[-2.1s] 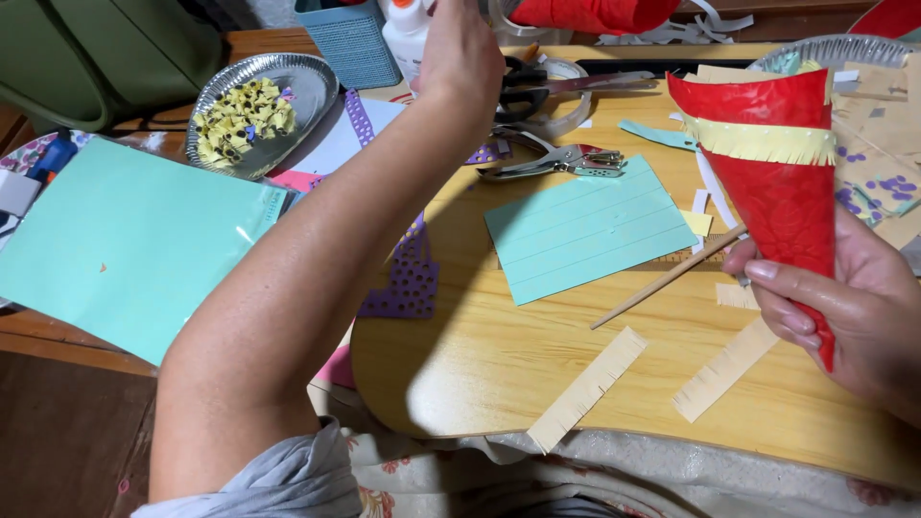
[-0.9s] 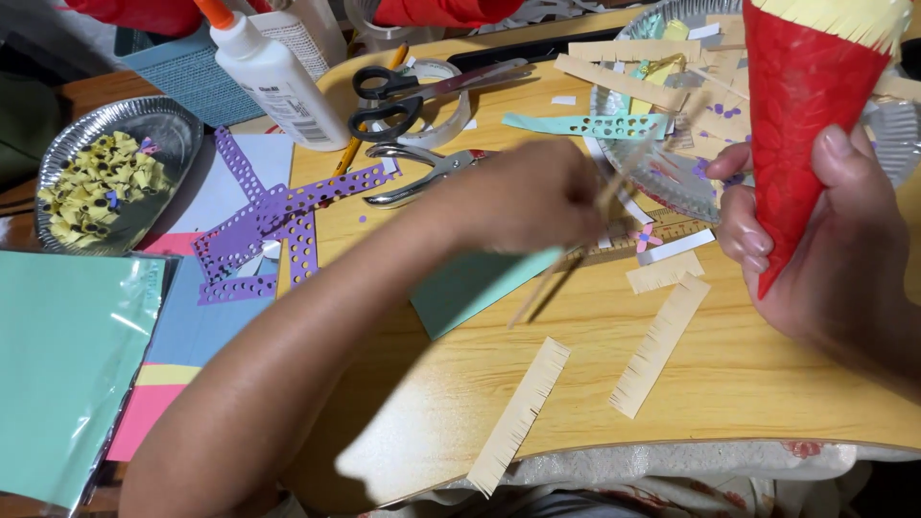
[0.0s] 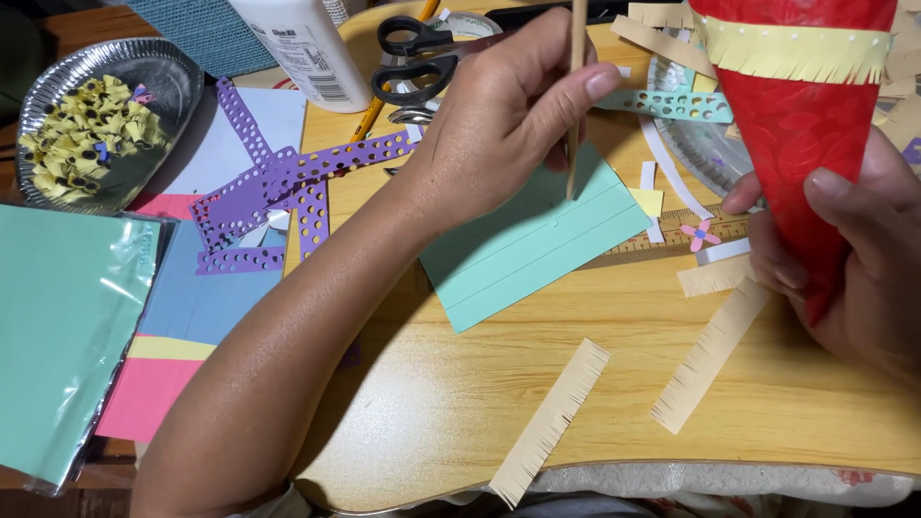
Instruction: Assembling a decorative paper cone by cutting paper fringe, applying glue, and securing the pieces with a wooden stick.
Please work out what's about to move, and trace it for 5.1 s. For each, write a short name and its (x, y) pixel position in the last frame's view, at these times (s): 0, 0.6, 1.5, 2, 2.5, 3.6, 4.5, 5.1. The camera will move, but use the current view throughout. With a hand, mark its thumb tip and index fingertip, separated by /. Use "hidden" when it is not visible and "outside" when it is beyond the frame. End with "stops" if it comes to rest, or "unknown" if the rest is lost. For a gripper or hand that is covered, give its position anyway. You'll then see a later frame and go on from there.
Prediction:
red paper cone with yellow fringe: (803, 129) (795, 126) (748, 125) (736, 109) (744, 108) (729, 114) (754, 118) (756, 119)
wooden stick: (577, 50) (591, 72) (537, 24) (494, 209) (633, 318) (616, 308) (557, 34) (584, 52)
small teal paper dot: hidden hidden hidden (798, 78) (780, 98) (755, 100) hidden hidden
left hand: (609, 72)/(576, 99) (613, 102)/(580, 122) outside/(545, 13) (716, 154)/(681, 133) (742, 222)/(720, 211) (730, 217)/(714, 193) (594, 82)/(564, 98) (609, 109)/(580, 116)
right hand: (809, 176)/(769, 167) (809, 177)/(772, 157) (766, 205)/(742, 144) (741, 213)/(754, 97) (735, 215)/(785, 77) (726, 221)/(766, 95) (773, 173)/(751, 137) (773, 177)/(759, 130)

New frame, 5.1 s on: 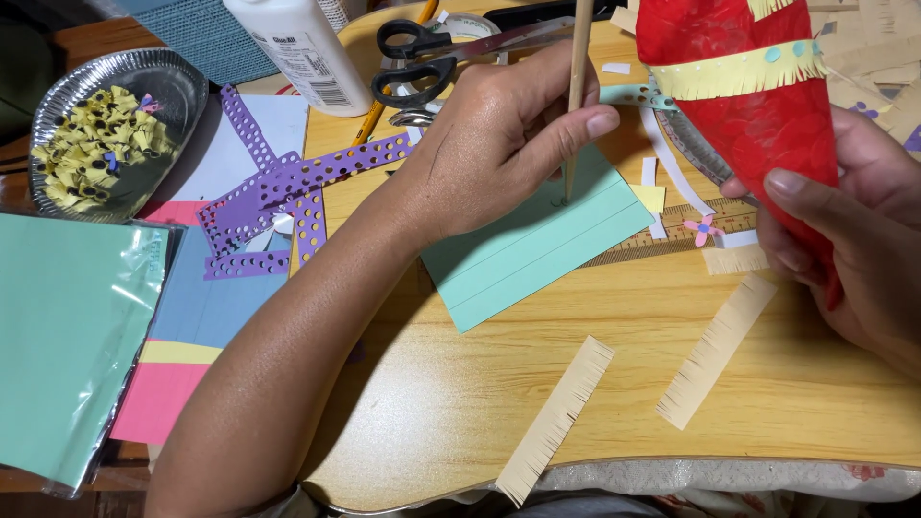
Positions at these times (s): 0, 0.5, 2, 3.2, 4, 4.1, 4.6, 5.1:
red paper cone with yellow fringe: (755, 118) (750, 123) (722, 128) (752, 123) (741, 132) (740, 133) (740, 131) (703, 118)
wooden stick: (580, 58) (524, 48) (529, 54) (537, 63) (546, 67) (549, 72) (551, 74) (572, 77)
small teal paper dot: hidden hidden (657, 189) (564, 201) hidden hidden hidden hidden
left hand: (606, 115)/(577, 122) (546, 14)/(529, 46) (581, 53)/(599, 111) (574, 70)/(547, 94) (584, 85)/(561, 106) (587, 88)/(563, 108) (589, 91)/(566, 111) (606, 161)/(568, 152)
right hand: (774, 176)/(760, 129) (776, 181)/(752, 128) (780, 197)/(699, 153) (793, 176)/(706, 186) (774, 194)/(736, 144) (774, 194)/(737, 143) (770, 194)/(733, 153) (745, 183)/(681, 122)

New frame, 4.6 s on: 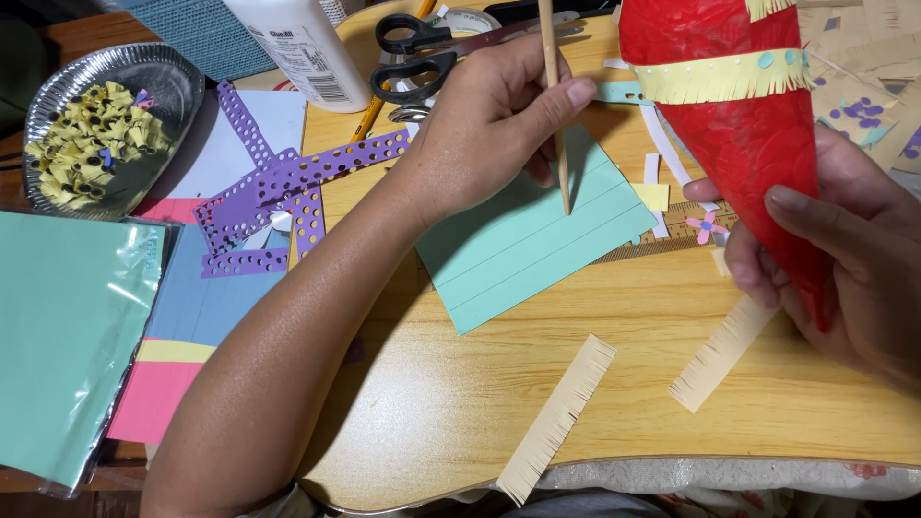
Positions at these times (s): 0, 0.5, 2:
red paper cone with yellow fringe: (743, 127) (705, 113) (689, 126)
wooden stick: (551, 68) (572, 71) outside
left hand: (590, 85)/(566, 106) (606, 156)/(569, 147) (611, 41)/(568, 44)
right hand: (773, 190)/(734, 149) (747, 178)/(683, 117) (705, 219)/(719, 102)

